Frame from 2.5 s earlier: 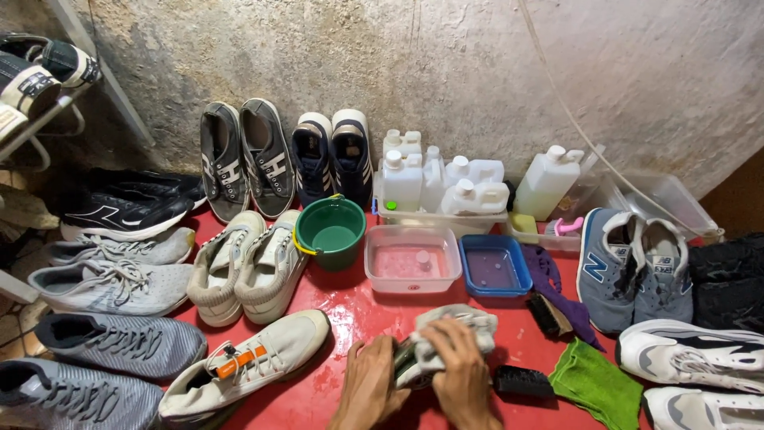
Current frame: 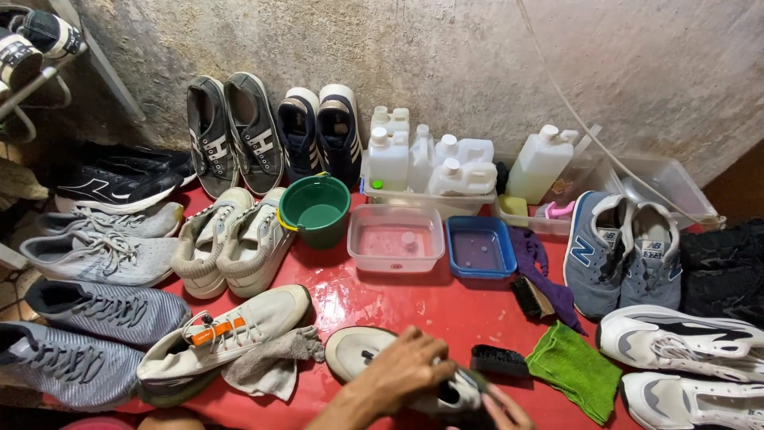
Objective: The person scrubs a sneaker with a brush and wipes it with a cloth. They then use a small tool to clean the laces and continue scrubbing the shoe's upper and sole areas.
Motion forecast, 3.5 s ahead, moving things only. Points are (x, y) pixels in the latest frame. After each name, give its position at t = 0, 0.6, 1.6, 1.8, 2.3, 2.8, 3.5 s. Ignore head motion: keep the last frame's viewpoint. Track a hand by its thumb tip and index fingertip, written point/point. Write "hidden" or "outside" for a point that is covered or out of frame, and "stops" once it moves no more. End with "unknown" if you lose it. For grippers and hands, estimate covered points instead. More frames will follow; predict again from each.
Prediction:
white sneaker with navy heel and green sole: (400, 370) (403, 364) (402, 353) (400, 356) (394, 365) (396, 356) (397, 358)
left hand: (431, 381)/(449, 367) (427, 410)/(439, 364) (387, 387)/(379, 382) (364, 396)/(378, 374) (368, 343)/(366, 337) (360, 330)/(362, 333) (355, 333)/(360, 335)
right hand: (447, 428)/(472, 390) (459, 426)/outside (396, 383)/(406, 373) (411, 395)/(413, 390) (413, 402)/(426, 369) outside/(333, 396) outside/(387, 380)

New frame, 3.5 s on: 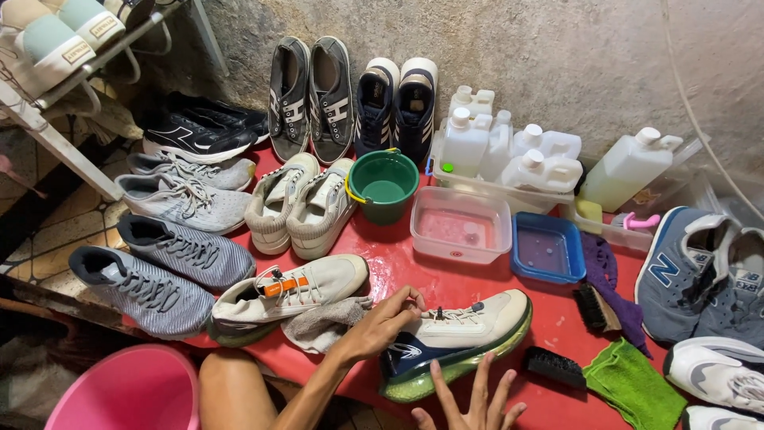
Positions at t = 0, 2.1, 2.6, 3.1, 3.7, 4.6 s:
white sneaker with navy heel and green sole: (456, 343) (458, 331) (458, 331) (425, 346) (419, 340) (424, 334)
grey-white cloth: (322, 325) (378, 366) (474, 374) (567, 382) (469, 373) (489, 372)
left hand: (416, 311)/(419, 314) (376, 396)/(379, 355) (439, 344)/(430, 328) (417, 323)/(380, 325) (415, 335)/(372, 326) (423, 336)/(378, 326)

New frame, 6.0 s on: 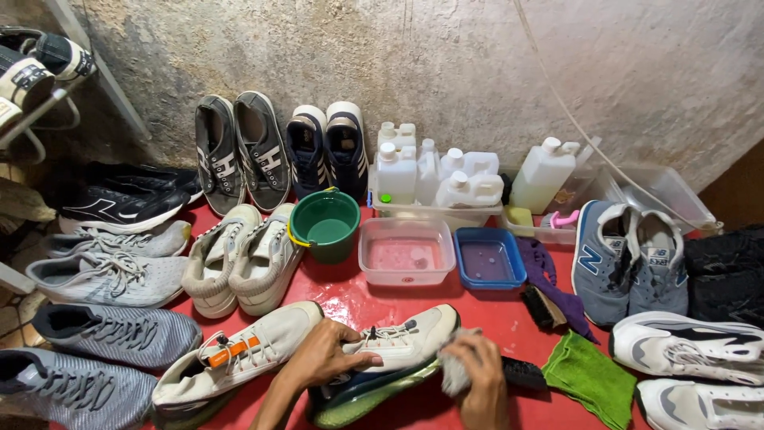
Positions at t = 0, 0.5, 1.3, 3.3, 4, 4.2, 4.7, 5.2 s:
white sneaker with navy heel and green sole: (387, 362) (389, 361) (411, 343) (415, 346) (422, 359) (421, 359) (422, 352) (419, 352)
grey-white cloth: (458, 362) (455, 371) (413, 388) (409, 396) (460, 385) (457, 388) (421, 395) (442, 386)
left hand: (381, 362)/(342, 363) (389, 360)/(354, 367) (387, 342)/(365, 368) (375, 356)/(375, 367) (413, 364)/(383, 380) (408, 361)/(378, 377) (403, 353)/(380, 375) (403, 354)/(382, 377)
right hand: (461, 364)/(443, 352) (450, 387)/(430, 366) (380, 414)/(374, 406) (374, 407)/(377, 394) (447, 399)/(431, 387) (427, 413)/(427, 392) (400, 422)/(395, 420) (394, 352)/(387, 344)

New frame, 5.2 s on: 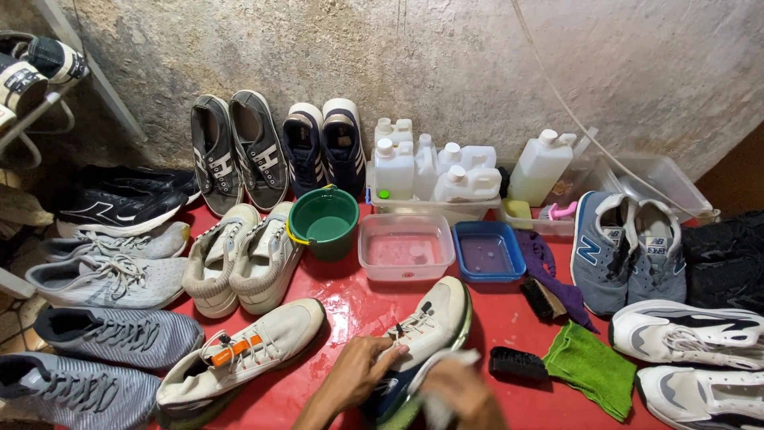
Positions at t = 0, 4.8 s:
white sneaker with navy heel and green sole: (420, 346) (426, 404)
grey-white cloth: (444, 380) (281, 386)
left hand: (405, 349)/(384, 373) (398, 412)/(406, 412)

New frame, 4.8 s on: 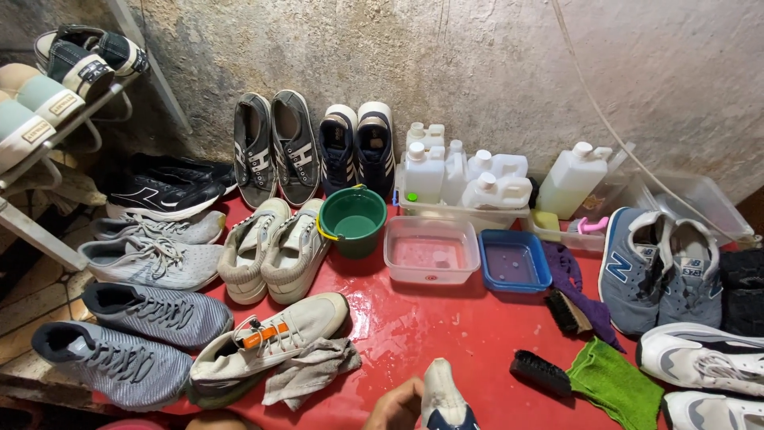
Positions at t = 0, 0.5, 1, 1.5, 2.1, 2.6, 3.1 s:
white sneaker with navy heel and green sole: (448, 404) (445, 406) (453, 392) (441, 325) (436, 349) (449, 363) (433, 385)
black scrubbing brush: (541, 374) (541, 374) (542, 373) (548, 378) (540, 400) stops
left hand: (420, 408)/(426, 410) (436, 405)/(429, 419) (425, 370)/(429, 375) (424, 336)/(406, 339) (408, 333)/(392, 293) (411, 350)/(399, 336) (396, 370)/(382, 368)

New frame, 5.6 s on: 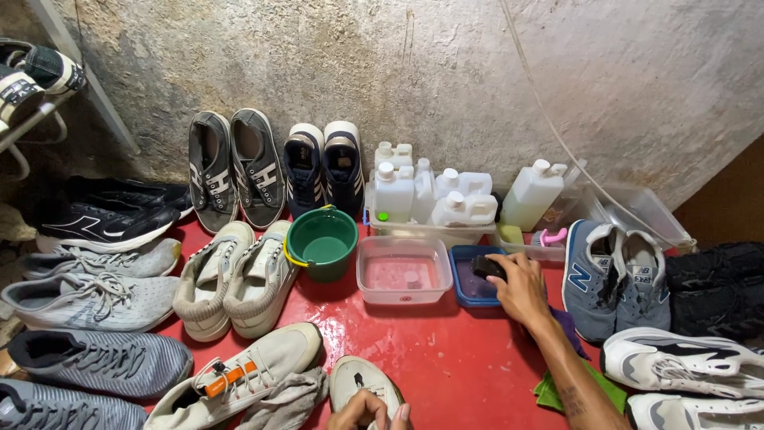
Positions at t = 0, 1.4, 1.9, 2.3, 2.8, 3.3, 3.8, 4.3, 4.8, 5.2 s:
white sneaker with navy heel and green sole: hidden (385, 401) (385, 402) (383, 404) (382, 402) (381, 398) (393, 391) (391, 389) (396, 385) (398, 381)
black scrubbing brush: (489, 268) (464, 424) outside outside outside outside (462, 422) (470, 406) (464, 421) (473, 412)
right hand: (491, 280)/(488, 259) outside/(453, 426) outside outside outside outside outside outside/(447, 414) outside/(441, 424) outside/(448, 422)

